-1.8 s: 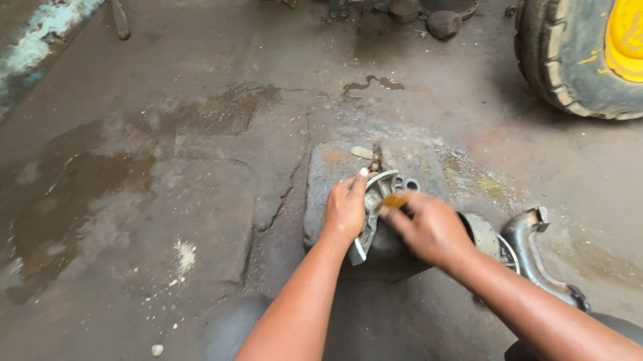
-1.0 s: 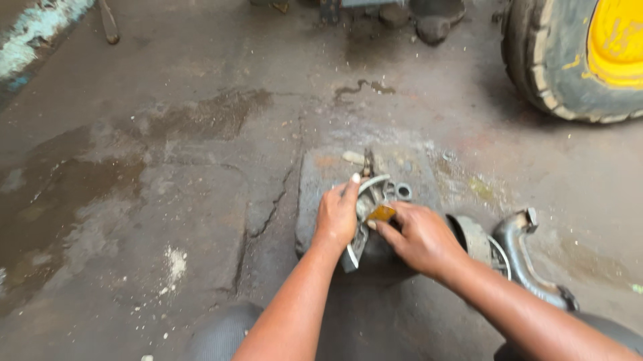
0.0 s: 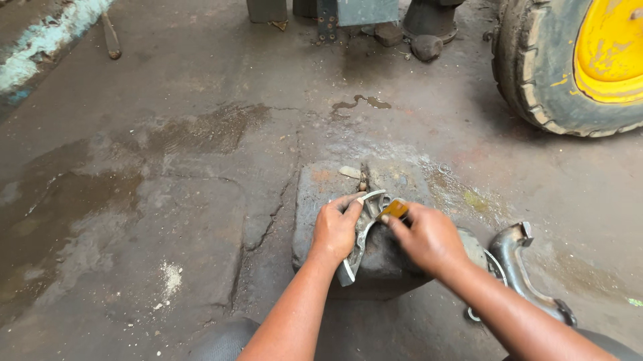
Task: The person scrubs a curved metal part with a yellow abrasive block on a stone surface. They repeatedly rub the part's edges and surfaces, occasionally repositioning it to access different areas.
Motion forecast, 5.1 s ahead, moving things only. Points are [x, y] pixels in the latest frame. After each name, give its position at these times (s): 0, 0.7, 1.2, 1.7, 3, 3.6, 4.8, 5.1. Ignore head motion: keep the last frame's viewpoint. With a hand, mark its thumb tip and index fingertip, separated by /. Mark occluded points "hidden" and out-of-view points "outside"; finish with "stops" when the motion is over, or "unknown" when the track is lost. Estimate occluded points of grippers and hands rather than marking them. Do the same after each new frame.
curved silver metal brake shoe: [364, 221] [367, 223] [365, 224] [370, 214] [355, 205] stops
yellow abrasive block: [395, 210] [387, 199] [395, 201] [415, 198] [383, 190] [382, 194] [381, 199] [375, 200]
left hand: [360, 201]/[361, 194] [361, 201]/[362, 200] [366, 202]/[363, 198] [356, 244]/[348, 208] [357, 223]/[347, 191] stops
right hand: [386, 220]/[393, 215] [385, 208]/[379, 198] [390, 210]/[388, 205] [407, 208]/[413, 207] [378, 199]/[385, 195] [378, 205]/[384, 199] [377, 211]/[389, 208] [376, 212]/[380, 203]

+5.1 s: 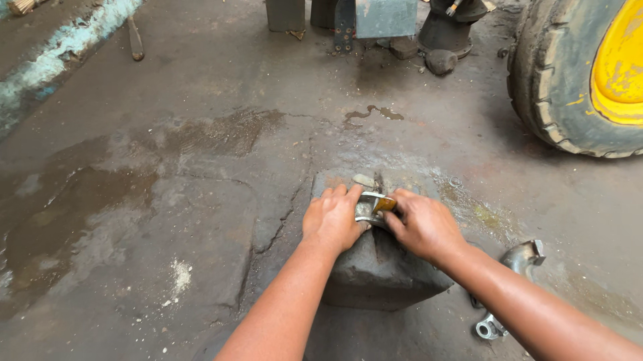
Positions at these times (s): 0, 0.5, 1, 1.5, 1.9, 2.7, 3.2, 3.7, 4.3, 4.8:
yellow abrasive block: [385, 204] [391, 210] [388, 206] [411, 194] [399, 206] [428, 208] [422, 208] [422, 216] [414, 215] [414, 213]
right hand: [385, 215]/[389, 206] [385, 219]/[387, 213] [389, 216]/[391, 207] [402, 204]/[407, 200] [395, 216]/[409, 213] [417, 219]/[423, 217] [412, 218]/[416, 214] [416, 226]/[422, 222] [409, 226]/[410, 221] [407, 222]/[407, 217]

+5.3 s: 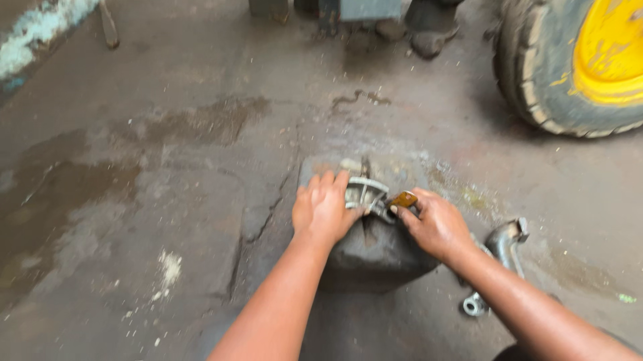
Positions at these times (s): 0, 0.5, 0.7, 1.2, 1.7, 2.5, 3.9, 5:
curved silver metal brake shoe: [355, 194] [354, 190] [353, 191] [351, 192] [353, 191] [352, 189] [354, 190] [390, 255]
yellow abrasive block: [403, 200] [418, 199] [410, 202] [414, 200] [407, 207] [400, 203] [412, 190] [409, 193]
left hand: [362, 211]/[345, 179] [362, 207]/[341, 176] [360, 209]/[341, 179] [361, 212]/[342, 178] [362, 208]/[342, 179] [361, 207]/[341, 176] [364, 210]/[342, 179] [379, 201]/[365, 194]
right hand: [398, 210]/[399, 204] [405, 209]/[410, 206] [402, 210]/[405, 206] [404, 206]/[405, 203] [400, 216]/[397, 211] [398, 213]/[395, 206] [403, 198]/[406, 195] [399, 198]/[402, 199]

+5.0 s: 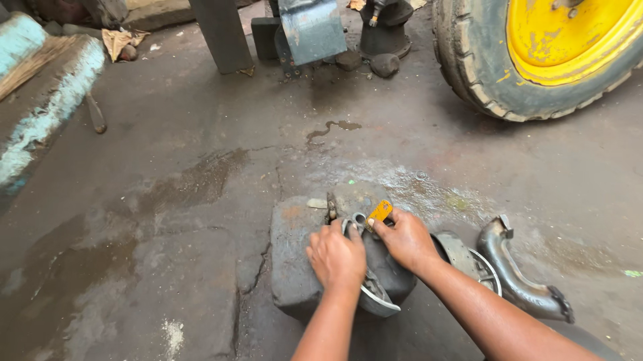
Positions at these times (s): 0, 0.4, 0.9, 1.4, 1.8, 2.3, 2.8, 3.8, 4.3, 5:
curved silver metal brake shoe: [370, 277] [369, 270] [369, 270] [368, 267] [370, 266] [369, 268] [370, 267] [370, 267] [372, 267] [375, 254]
yellow abrasive block: [380, 213] [380, 211] [368, 217] [375, 210] [374, 209] [372, 212] [374, 209] [374, 207] [372, 210] [382, 198]
left hand: [351, 225]/[339, 220] [352, 220]/[344, 215] [351, 220]/[343, 216] [351, 220]/[344, 215] [352, 218]/[347, 214] [351, 218]/[345, 216] [352, 216]/[343, 212] [353, 219]/[348, 215] [352, 216]/[345, 214] [357, 209]/[348, 209]
right hand: [370, 219]/[375, 218] [374, 221]/[379, 217] [367, 228]/[371, 221] [374, 220]/[375, 212] [372, 219]/[375, 211] [373, 221]/[377, 217] [372, 219]/[378, 213] [372, 219]/[384, 218] [372, 219]/[377, 214] [375, 212]/[384, 205]

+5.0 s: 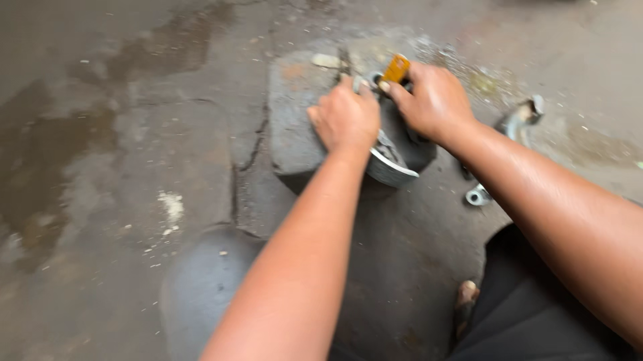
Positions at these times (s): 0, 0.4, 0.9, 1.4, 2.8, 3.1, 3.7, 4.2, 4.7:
curved silver metal brake shoe: [382, 140] [361, 127] [352, 135] [347, 112] [346, 79] [342, 86] [339, 40] [395, 46] [333, 46]
yellow abrasive block: [396, 70] [382, 91] [383, 65] [380, 63] [361, 89] [359, 99] [354, 48] [423, 77] [350, 47]
left hand: [365, 86]/[353, 88] [349, 80]/[335, 73] [336, 83]/[329, 80] [338, 59]/[327, 74] [331, 71]/[321, 75] [324, 74]/[320, 80] [325, 26]/[320, 21] [380, 35]/[372, 25] [323, 44]/[312, 39]
right hand: [386, 88]/[397, 81] [373, 110]/[377, 99] [371, 82]/[384, 81] [366, 78]/[374, 81] [361, 101]/[364, 84] [357, 116]/[357, 101] [354, 74]/[348, 72] [409, 98]/[400, 96] [351, 56]/[349, 47]

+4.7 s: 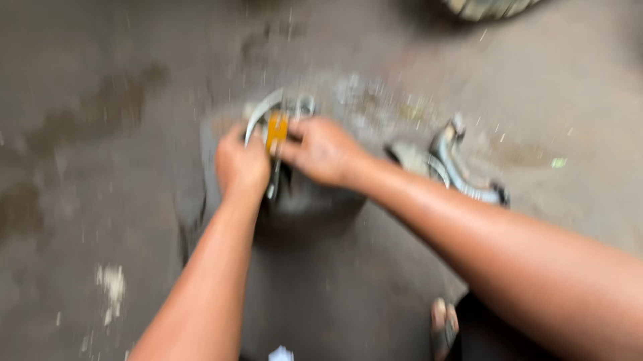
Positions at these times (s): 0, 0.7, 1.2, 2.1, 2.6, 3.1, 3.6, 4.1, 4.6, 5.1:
curved silver metal brake shoe: [267, 125] [269, 157] [267, 142] [274, 153] stops
yellow abrasive block: [276, 129] [275, 133] [274, 158] [284, 152] [293, 155] [279, 157] [290, 152] [285, 150] [285, 157] [282, 165]
left hand: [257, 125]/[249, 120] [255, 141]/[248, 137] [258, 143]/[254, 143] [268, 157]/[260, 154] [268, 157]/[259, 158] [253, 147]/[249, 151] [255, 149]/[250, 154] stops
right hand: [277, 138]/[277, 129] [280, 153]/[283, 144] [278, 178]/[282, 164] [283, 172]/[287, 157] [289, 176]/[292, 163] [270, 172]/[281, 165] [284, 165]/[296, 161] [281, 164]/[289, 159] [278, 173]/[280, 164] [278, 179]/[286, 170]

